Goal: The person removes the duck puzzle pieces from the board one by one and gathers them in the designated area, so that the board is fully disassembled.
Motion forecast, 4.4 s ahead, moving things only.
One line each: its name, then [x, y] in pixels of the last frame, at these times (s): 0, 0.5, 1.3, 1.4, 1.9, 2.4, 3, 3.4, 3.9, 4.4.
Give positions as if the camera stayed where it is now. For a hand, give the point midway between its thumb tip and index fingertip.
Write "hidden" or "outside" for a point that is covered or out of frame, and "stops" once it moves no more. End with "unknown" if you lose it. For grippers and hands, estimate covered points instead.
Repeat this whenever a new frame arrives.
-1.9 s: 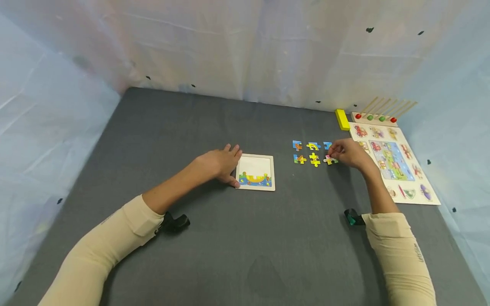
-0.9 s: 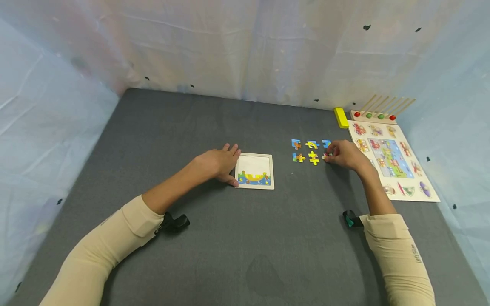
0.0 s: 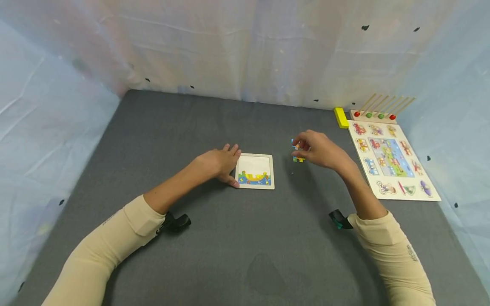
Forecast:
green and blue corner puzzle piece: [243, 178] [243, 178] [243, 178] [243, 178] [243, 178] [244, 177] [289, 166] [300, 170] stops
right hand: [290, 152] [265, 162] [243, 175] [243, 175] [243, 176] [243, 174] [289, 162] [300, 165] [297, 172] [298, 172]

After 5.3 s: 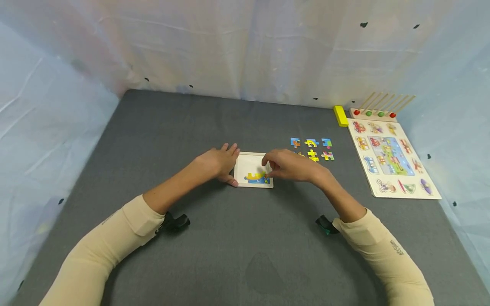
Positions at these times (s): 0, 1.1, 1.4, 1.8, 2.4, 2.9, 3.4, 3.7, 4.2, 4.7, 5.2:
yellow and blue edge puzzle piece: [253, 178] [253, 177] [254, 177] [253, 177] [287, 166] [316, 165] [316, 172] stops
right hand: [262, 173] [255, 180] [254, 179] [255, 177] [290, 164] [321, 162] [319, 168] [316, 172] [316, 170] [285, 168] [263, 179]

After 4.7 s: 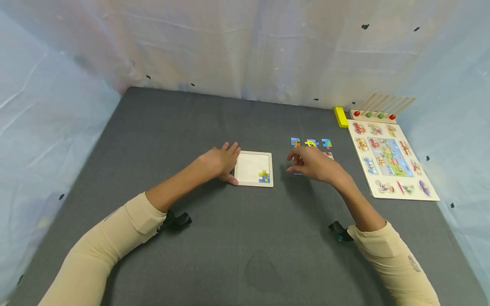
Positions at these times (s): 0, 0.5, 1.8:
yellow and blue corner puzzle piece: [264, 177] [264, 177] [280, 167]
right hand: [285, 167] [263, 178] [279, 163]

